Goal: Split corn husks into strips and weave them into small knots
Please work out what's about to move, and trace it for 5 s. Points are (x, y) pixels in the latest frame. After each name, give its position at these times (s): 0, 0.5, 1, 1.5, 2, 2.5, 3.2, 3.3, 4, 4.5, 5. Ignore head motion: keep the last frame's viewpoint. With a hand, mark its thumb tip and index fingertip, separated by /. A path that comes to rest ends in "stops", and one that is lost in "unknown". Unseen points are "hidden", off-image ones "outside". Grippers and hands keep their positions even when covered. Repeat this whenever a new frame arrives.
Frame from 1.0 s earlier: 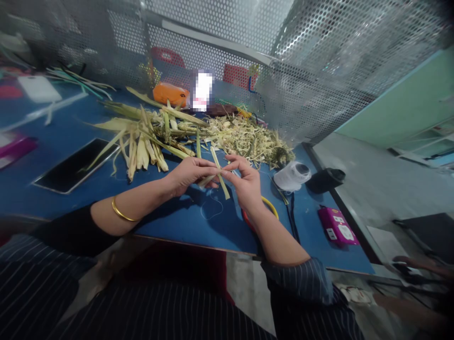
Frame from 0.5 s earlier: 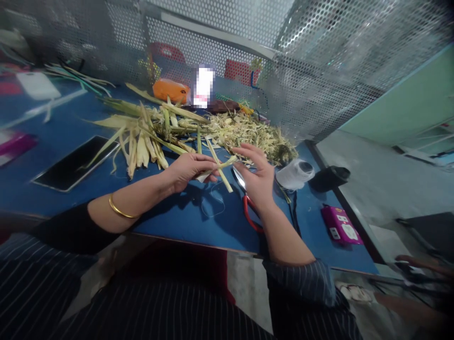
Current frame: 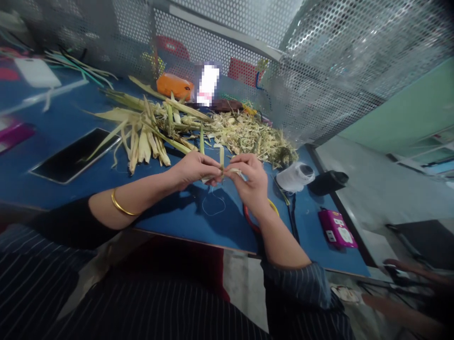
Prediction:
knotted corn husk strips: (222, 171) (225, 176) (227, 171) (225, 172) (219, 170) (220, 171) (216, 168) (215, 162) (212, 159) (217, 173) (214, 164)
thin white thread: (214, 203) (214, 203) (214, 203) (214, 203) (214, 203) (214, 203) (214, 203) (214, 203) (213, 199) (225, 186) (225, 179)
left hand: (222, 174)/(223, 175) (225, 173)/(223, 180) (231, 172)/(228, 169) (231, 170)/(224, 170) (225, 170)/(221, 170) (227, 172)/(223, 174) (222, 167)/(220, 172) (219, 160)/(217, 166) (218, 155)/(215, 164) (222, 171)/(222, 176) (220, 163)/(216, 167)
right hand: (228, 171)/(224, 173) (226, 171)/(234, 164) (230, 165)/(239, 162) (230, 167)/(236, 161) (224, 172)/(223, 168) (229, 172)/(226, 177) (231, 167)/(226, 164) (233, 167)/(232, 163) (221, 183)/(224, 186) (227, 174)/(229, 176) (229, 173)/(230, 179)

